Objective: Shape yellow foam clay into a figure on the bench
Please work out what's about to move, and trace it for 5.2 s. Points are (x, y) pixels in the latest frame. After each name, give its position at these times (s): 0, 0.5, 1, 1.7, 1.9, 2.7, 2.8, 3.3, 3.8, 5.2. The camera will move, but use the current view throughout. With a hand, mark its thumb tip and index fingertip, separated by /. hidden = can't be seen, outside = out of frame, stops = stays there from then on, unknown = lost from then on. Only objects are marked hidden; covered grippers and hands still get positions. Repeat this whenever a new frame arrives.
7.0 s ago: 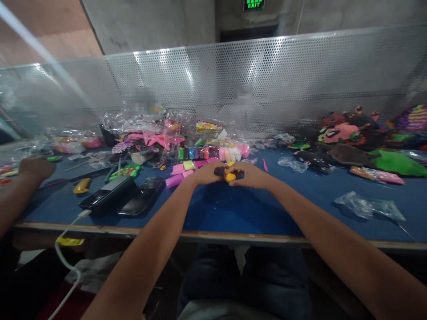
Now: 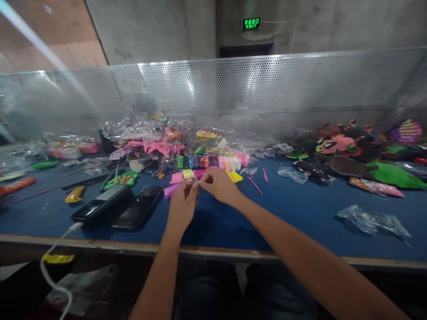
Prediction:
small clear plastic clay wrapper: (197, 182) (193, 190) (196, 192) (199, 189) (199, 189) (199, 189) (199, 189) (198, 188) (198, 189) (194, 201)
left hand: (197, 183)/(196, 188) (196, 191)/(194, 196) (195, 191)/(195, 198) (196, 192)/(199, 198) (197, 192)/(199, 197) (199, 194)/(201, 199) (199, 195)/(201, 199) (197, 194)/(200, 198) (198, 194)/(200, 196) (191, 189)/(196, 193)
right hand: (200, 183)/(203, 187) (193, 195)/(200, 195) (199, 194)/(200, 196) (200, 193)/(204, 198) (201, 192)/(203, 199) (200, 194)/(204, 200) (200, 195)/(204, 200) (201, 196)/(203, 200) (201, 196)/(203, 200) (191, 192)/(200, 196)

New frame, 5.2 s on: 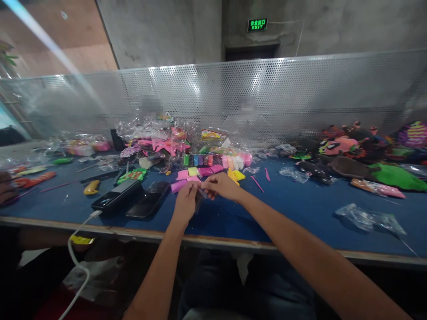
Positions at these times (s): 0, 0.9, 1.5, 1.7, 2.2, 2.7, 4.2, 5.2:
right hand: (196, 187)/(204, 191) (195, 192)/(202, 196) (195, 192)/(202, 196) (195, 193)/(202, 196) (195, 192)/(203, 197) (195, 193)/(202, 196) (196, 193)/(202, 197) (203, 198)/(206, 202)

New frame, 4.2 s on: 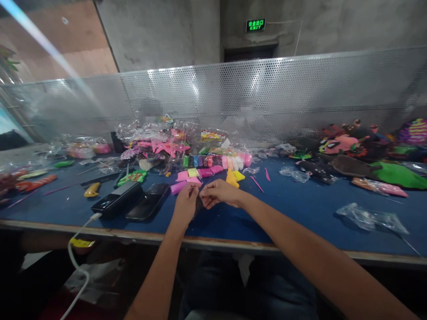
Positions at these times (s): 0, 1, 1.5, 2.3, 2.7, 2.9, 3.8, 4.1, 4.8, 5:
dark brown foam clay: (199, 203) (202, 200) hidden hidden (231, 167) (230, 170) (230, 175) (233, 173) stops
small clear plastic clay wrapper: (199, 198) (203, 197) (216, 174) (233, 158) (232, 163) (231, 168) (231, 172) (234, 171) stops
left hand: (197, 188)/(200, 187) (201, 189)/(203, 188) (217, 167)/(212, 179) (230, 155)/(226, 161) (230, 159)/(227, 167) (230, 162)/(226, 170) (231, 165)/(225, 172) (238, 161)/(228, 170) (236, 159)/(226, 169) (230, 170)/(223, 175)
right hand: (196, 195)/(202, 198) (203, 200)/(206, 203) (213, 172)/(219, 179) (235, 159)/(236, 163) (233, 162)/(235, 168) (231, 165)/(235, 171) (233, 169)/(232, 175) (233, 167)/(233, 174) (236, 159)/(240, 166) (239, 166)/(244, 169)

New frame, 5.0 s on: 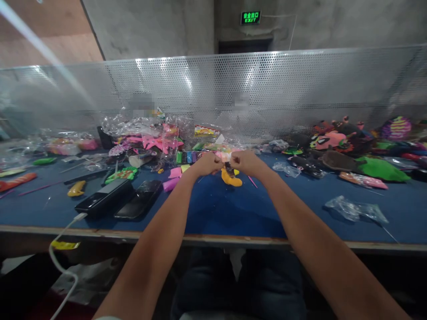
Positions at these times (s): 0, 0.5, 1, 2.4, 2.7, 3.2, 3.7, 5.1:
dark brown foam clay: (229, 168) (227, 159) (224, 159) (227, 163) (225, 160) (230, 150) (227, 153) (210, 144)
small clear plastic clay wrapper: (228, 164) (226, 156) (225, 156) (227, 162) (224, 160) (212, 162) (209, 182) (209, 182)
left hand: (224, 166)/(216, 172) (223, 155)/(217, 159) (231, 164)/(228, 156) (223, 166)/(233, 146) (221, 164)/(229, 153) (213, 167)/(215, 160) (225, 166)/(227, 142) (212, 141)/(213, 145)
right hand: (232, 163)/(238, 165) (231, 155)/(234, 159) (229, 154)/(231, 156) (224, 164)/(231, 168) (225, 160)/(227, 164) (237, 144)/(242, 147) (228, 151)/(229, 155) (234, 148)/(231, 148)

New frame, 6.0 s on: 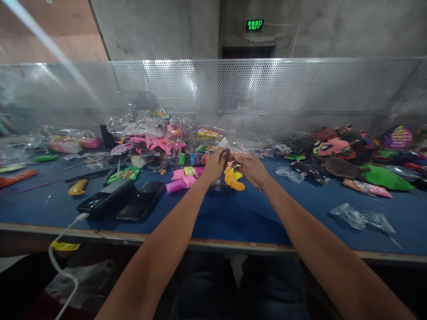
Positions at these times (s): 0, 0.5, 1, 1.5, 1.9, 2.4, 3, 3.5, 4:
dark brown foam clay: (226, 155) (218, 151) (232, 155) (232, 159) (224, 150) (228, 153) (228, 156) (219, 148) (226, 153)
left hand: (227, 152)/(228, 159) (217, 149)/(218, 143) (233, 152)/(238, 156) (237, 157)/(237, 160) (226, 148)/(226, 150) (232, 153)/(232, 151) (229, 156)/(232, 154) (221, 149)/(223, 149) (231, 152)/(231, 149)
right hand: (233, 157)/(229, 159) (241, 152)/(236, 152) (230, 157)/(234, 154) (236, 158)/(239, 162) (246, 145)/(242, 148) (238, 151)/(234, 154) (235, 153)/(233, 158) (240, 150)/(235, 152) (239, 152)/(234, 153)

